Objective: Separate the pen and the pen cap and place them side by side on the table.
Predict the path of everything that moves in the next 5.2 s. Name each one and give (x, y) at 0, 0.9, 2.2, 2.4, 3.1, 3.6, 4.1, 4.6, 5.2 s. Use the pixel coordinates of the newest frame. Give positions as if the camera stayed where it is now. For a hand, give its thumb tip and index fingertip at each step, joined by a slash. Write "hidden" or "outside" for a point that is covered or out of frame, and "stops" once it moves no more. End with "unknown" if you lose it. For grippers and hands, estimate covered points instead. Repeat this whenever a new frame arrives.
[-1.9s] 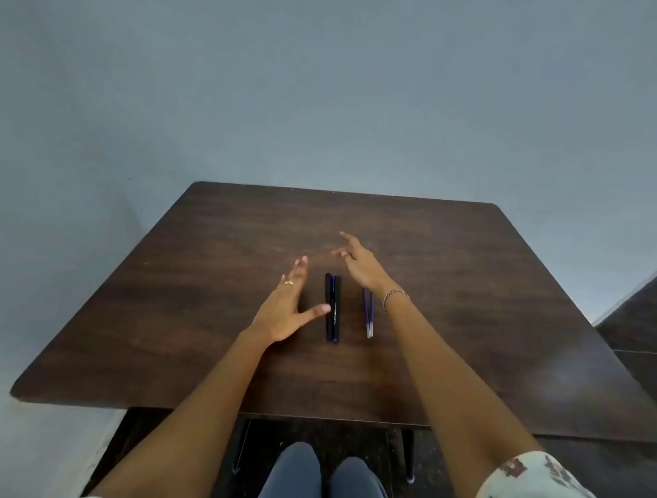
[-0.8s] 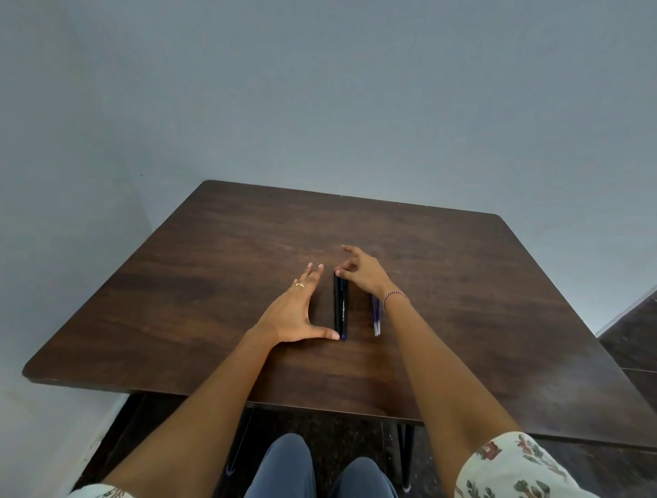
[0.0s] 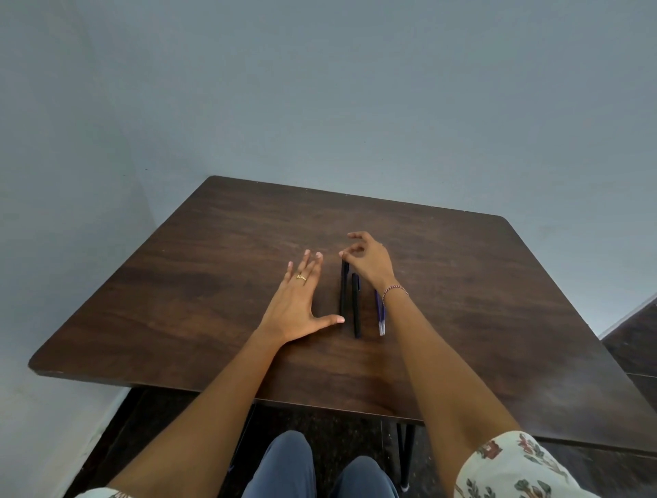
black pen barrel: (343, 300) (358, 291) (362, 318) (354, 317) (351, 321) (353, 310) (336, 321) (335, 325) (333, 336)
black pen cap: (345, 266) (361, 248) (345, 293) (338, 297) (332, 300) (327, 283) (314, 277) (316, 265) (316, 277)
left hand: (346, 317)/(321, 252) (361, 280)/(354, 281) (341, 294)/(352, 285) (338, 293)/(348, 294) (338, 293)/(346, 300) (331, 279)/(334, 275) (315, 271)/(315, 269) (318, 261)/(314, 257) (317, 272)/(308, 269)
right hand: (339, 253)/(348, 237) (353, 250)/(380, 216) (354, 310)/(355, 292) (350, 311)/(354, 297) (343, 309)/(348, 299) (353, 311)/(349, 295) (328, 315)/(333, 308) stops

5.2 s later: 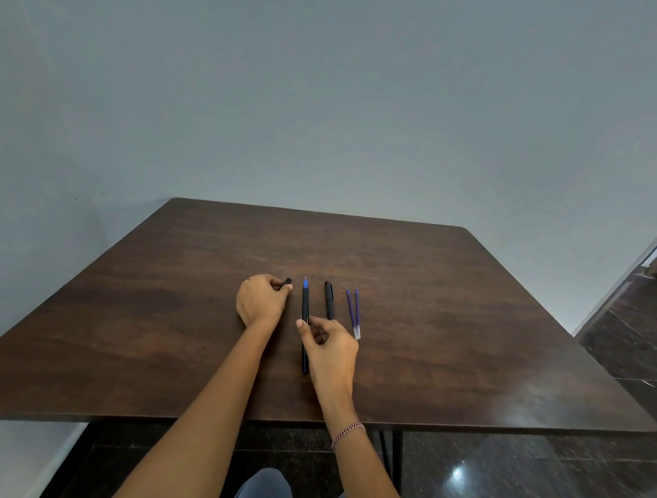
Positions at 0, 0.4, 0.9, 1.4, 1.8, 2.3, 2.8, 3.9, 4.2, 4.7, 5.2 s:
black pen barrel: (305, 337) (304, 335) (271, 319) (277, 326) (278, 326) (279, 325) (282, 321) (281, 321) (280, 327) (281, 321) (282, 320)
black pen grip section with blue tip: (305, 290) (307, 289) (275, 272) (282, 280) (283, 279) (282, 277) (283, 275) (285, 273) (286, 279) (284, 273) (287, 272)
left hand: (287, 282)/(277, 280) (262, 270)/(260, 270) (269, 271)/(285, 264) (273, 273)/(290, 265) (280, 276)/(298, 272) (269, 267)/(293, 268) (284, 280)/(292, 267) (279, 279)/(287, 264) (281, 284)/(289, 269) (282, 275)/(285, 259) (284, 281)/(286, 258)
right hand: (299, 318)/(309, 312) (300, 318)/(307, 312) (270, 303)/(262, 302) (278, 309)/(265, 301) (278, 308)/(266, 301) (275, 308)/(268, 301) (278, 307)/(272, 300) stops

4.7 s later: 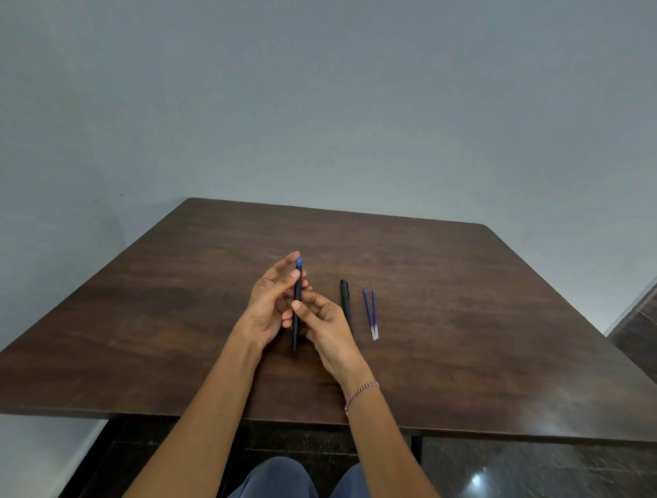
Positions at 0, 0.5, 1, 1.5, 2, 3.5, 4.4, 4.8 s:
black pen barrel: (296, 319) (296, 318) (296, 320) (295, 322) (295, 321) (295, 321) (291, 329) (288, 333)
black pen grip section with blue tip: (299, 270) (301, 270) (301, 271) (300, 273) (301, 271) (301, 267) (288, 260) (283, 257)
left hand: (297, 273)/(299, 256) (299, 278)/(300, 256) (295, 275)/(295, 253) (293, 277)/(305, 261) (298, 275)/(307, 262) (294, 276)/(308, 266) (288, 271)/(290, 259) (283, 269)/(284, 258)
right hand: (291, 303)/(285, 295) (292, 303)/(287, 294) (292, 304)/(286, 295) (291, 305)/(285, 297) (292, 304)/(288, 295) (290, 306)/(291, 289) (283, 312)/(289, 297) (278, 318)/(285, 299)

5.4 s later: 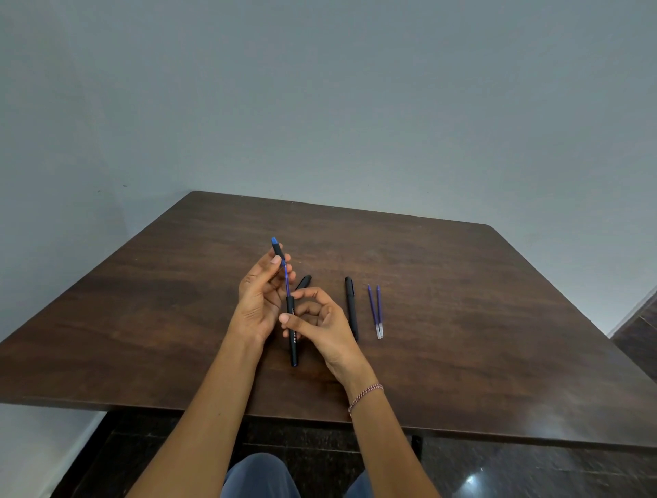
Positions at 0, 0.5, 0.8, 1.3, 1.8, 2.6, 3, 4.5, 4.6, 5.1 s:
black pen barrel: (293, 332) (302, 317) (305, 316) (307, 315) (307, 314) (303, 313) (303, 315) (295, 323) stops
black pen grip section with blue tip: (278, 249) (265, 260) (277, 276) (286, 282) (288, 284) hidden hidden (285, 284) stops
blue ink refill: (287, 286) (309, 271) (313, 269) (311, 268) (312, 268) (312, 268) (309, 269) (261, 265) (259, 269) (239, 276)
left hand: (279, 261)/(281, 252) (269, 270)/(258, 259) (279, 284)/(270, 271) (285, 287)/(271, 262) (287, 287)/(275, 266) (302, 268)/(309, 273) (307, 273)/(311, 279) (255, 253)/(255, 252) (250, 254)/(249, 254) (239, 258)/(238, 258)
right hand: (280, 318)/(290, 296) (293, 306)/(307, 285) (295, 305)/(309, 284) (297, 303)/(311, 289) (298, 302)/(312, 288) (301, 297)/(306, 286) (299, 298)/(304, 287) (284, 311)/(285, 294) stops

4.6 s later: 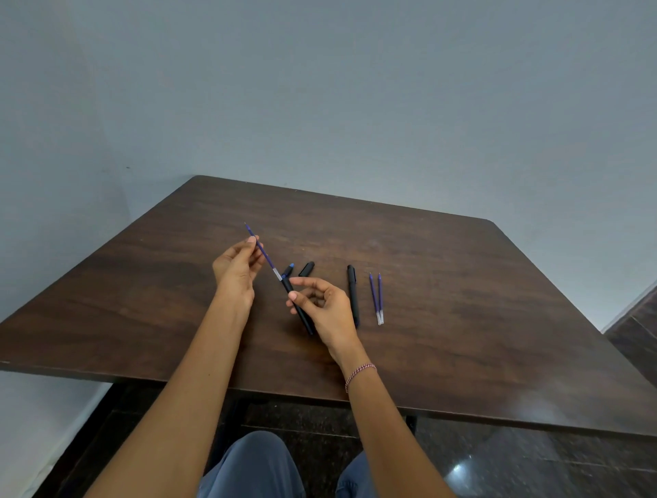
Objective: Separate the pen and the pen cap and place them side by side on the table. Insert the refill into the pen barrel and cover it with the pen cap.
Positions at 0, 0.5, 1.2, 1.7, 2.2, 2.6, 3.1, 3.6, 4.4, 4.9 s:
black pen barrel: (299, 307) (300, 306) (308, 297) (322, 286) (338, 271) (339, 271) (328, 266) stops
blue ink refill: (265, 254) (245, 260) (260, 267) (247, 282) stops
blue ink refill: (381, 298) (381, 298) (381, 298) (381, 298) (381, 298) (381, 298) (381, 298) (381, 298) (389, 301) (392, 286)
left hand: (256, 239)/(255, 238) (245, 242)/(244, 243) (258, 268)/(251, 268) (307, 265)/(315, 253) (328, 283)/(333, 261) (336, 281)/(335, 260) (329, 278)/(324, 263) stops
right hand: (289, 295)/(290, 279) (292, 293)/(293, 278) (299, 286)/(306, 267) (318, 277)/(328, 261) (339, 276)/(345, 258) (339, 275)/(345, 256) (408, 271)/(403, 262) (379, 287)/(385, 280) (386, 290)/(392, 279) (397, 288)/(399, 277)

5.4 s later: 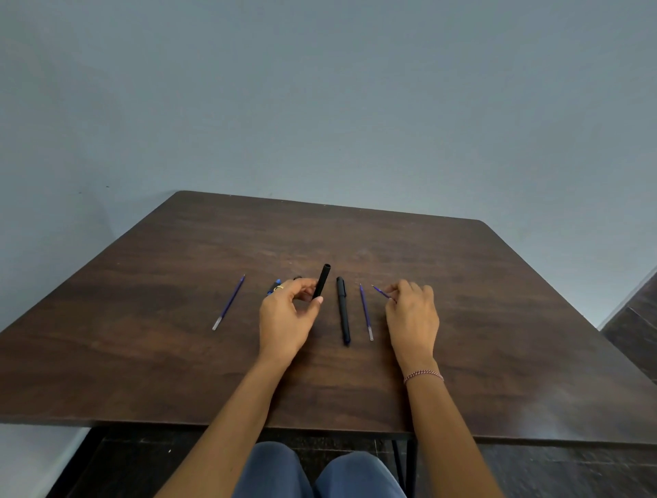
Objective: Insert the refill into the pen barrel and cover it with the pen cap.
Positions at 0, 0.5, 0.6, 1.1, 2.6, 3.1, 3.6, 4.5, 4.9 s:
black pen barrel: (321, 282) (321, 283) (322, 284) (322, 288) (323, 296) (326, 300) (329, 298) (304, 279) (264, 269)
blue ink refill: (388, 296) (408, 294) (408, 290) (396, 273) (391, 274) (366, 285) (364, 284) (325, 248) (260, 234)
left hand: (319, 297)/(317, 280) (319, 298)/(316, 280) (319, 299)/(316, 280) (320, 302)/(319, 285) (320, 306)/(323, 292) (325, 309)/(326, 294) (328, 307)/(328, 291) (304, 289)/(300, 276) (271, 281)/(262, 271)
right hand: (400, 296)/(391, 289) (406, 293)/(399, 279) (407, 292)/(399, 278) (405, 272)/(400, 267) (397, 267)/(397, 264) (370, 278)/(371, 276) (360, 285)/(363, 281) (375, 273)/(390, 253) (292, 267)/(298, 268)

